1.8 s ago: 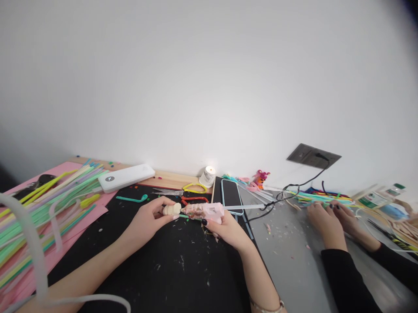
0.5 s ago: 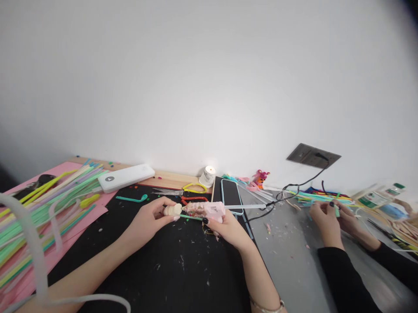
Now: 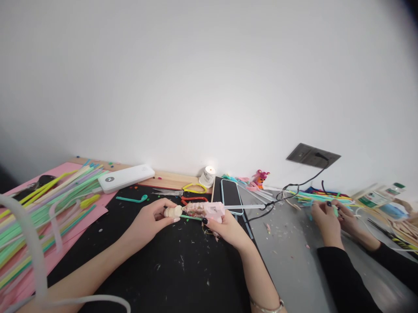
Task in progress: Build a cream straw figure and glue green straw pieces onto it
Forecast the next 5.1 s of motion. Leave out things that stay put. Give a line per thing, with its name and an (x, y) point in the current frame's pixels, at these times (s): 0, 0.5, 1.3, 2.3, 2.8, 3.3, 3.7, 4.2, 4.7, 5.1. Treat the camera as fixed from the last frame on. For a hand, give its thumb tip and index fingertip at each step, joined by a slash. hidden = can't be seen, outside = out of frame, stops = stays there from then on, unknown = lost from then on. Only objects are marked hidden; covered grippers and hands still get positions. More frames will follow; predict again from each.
pink hot glue gun: (208, 210) (206, 211) (206, 212) (210, 208) (253, 194) (255, 203) (259, 216) stops
cream coiled straw figure: (173, 211) (172, 210) (172, 209) (171, 208) (168, 203) (168, 202) (166, 200) (166, 199) (176, 206) (174, 209)
light green straw with coiled end: (191, 217) (191, 217) (191, 217) (191, 217) (191, 217) (191, 217) (187, 215) (190, 204) (193, 205) (188, 209)
left hand: (179, 217)/(176, 211) (177, 216)/(175, 209) (177, 216)/(175, 208) (177, 213)/(175, 207) (175, 208)/(171, 200) (175, 206)/(171, 200) (171, 204)/(169, 197) (170, 204)/(170, 194) (179, 212)/(178, 201) (181, 216)/(179, 204)
right hand: (207, 223)/(203, 217) (205, 225)/(200, 217) (204, 226)/(197, 216) (207, 219)/(203, 213) (343, 203)/(320, 191) unknown

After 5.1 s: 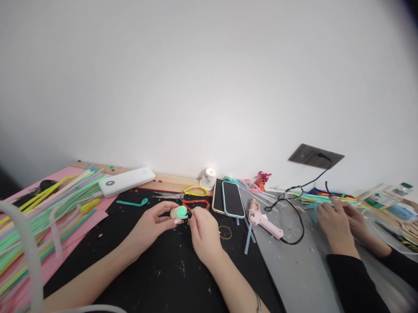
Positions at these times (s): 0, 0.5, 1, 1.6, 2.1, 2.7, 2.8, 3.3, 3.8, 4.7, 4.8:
cream coiled straw figure: (174, 213) (174, 214) (175, 215) (176, 214) (176, 216) (176, 217) (176, 217) (176, 218) (176, 225) stops
light green straw with coiled end: (187, 216) (185, 217) (184, 220) (183, 221) (183, 222) (183, 222) stops
left hand: (181, 220)/(180, 208) (182, 221)/(181, 208) (181, 214)/(180, 211) (180, 211)/(179, 209) (181, 216)/(180, 211) (181, 219)/(181, 215) (182, 219)/(181, 215) (183, 216)/(183, 214) (184, 221)/(184, 219) stops
right hand: (193, 216)/(188, 223) (191, 216)/(189, 227) (189, 218)/(188, 230) (188, 219)/(190, 230) (188, 220)/(189, 232) (188, 220)/(189, 232) (188, 219)/(188, 231) (191, 217)/(191, 227) stops

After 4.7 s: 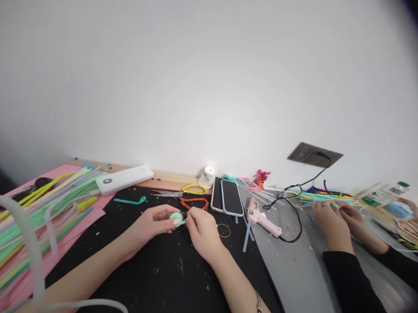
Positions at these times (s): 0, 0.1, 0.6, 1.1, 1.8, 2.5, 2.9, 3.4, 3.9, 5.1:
cream coiled straw figure: (175, 222) (175, 223) (174, 223) (176, 221) (177, 219) (175, 217) (176, 217) (176, 216) (176, 217) (171, 206)
left hand: (182, 220)/(183, 215) (183, 221)/(183, 217) (181, 223)/(182, 217) (182, 223)/(182, 217) (181, 218)/(184, 217) (180, 220)/(182, 211) (180, 222)/(181, 212) (180, 224)/(182, 212) (180, 224)/(183, 212) (172, 206)/(175, 202)
right hand: (189, 215)/(190, 226) (189, 216)/(190, 226) (185, 219)/(188, 227) (185, 217)/(189, 227) (182, 219)/(192, 231) (184, 220)/(186, 229) (184, 220)/(185, 232) (182, 219)/(187, 233) (182, 219)/(189, 234) (186, 218)/(182, 222)

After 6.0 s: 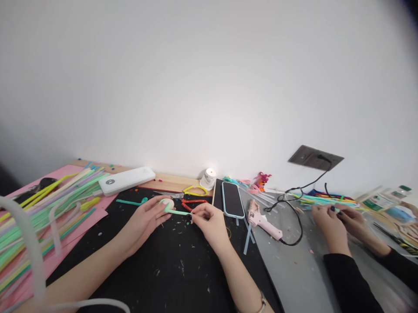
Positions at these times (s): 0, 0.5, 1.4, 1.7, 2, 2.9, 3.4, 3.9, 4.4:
cream coiled straw figure: (167, 204) (167, 211) (175, 231) (176, 230) (177, 224) (167, 227) stops
left hand: (168, 200)/(170, 198) (169, 200)/(176, 204) (180, 215)/(180, 225) (179, 214)/(181, 223) (179, 215)/(183, 217) (177, 211)/(178, 216) (177, 208)/(177, 220) (176, 210)/(173, 223) (177, 209)/(172, 219)
right hand: (192, 216)/(193, 215) (202, 207)/(203, 208) (203, 205)/(205, 210) (202, 205)/(205, 210) (203, 204)/(205, 210) (203, 204)/(205, 210) (200, 205)/(202, 210) (197, 208)/(199, 212) (201, 206)/(203, 211)

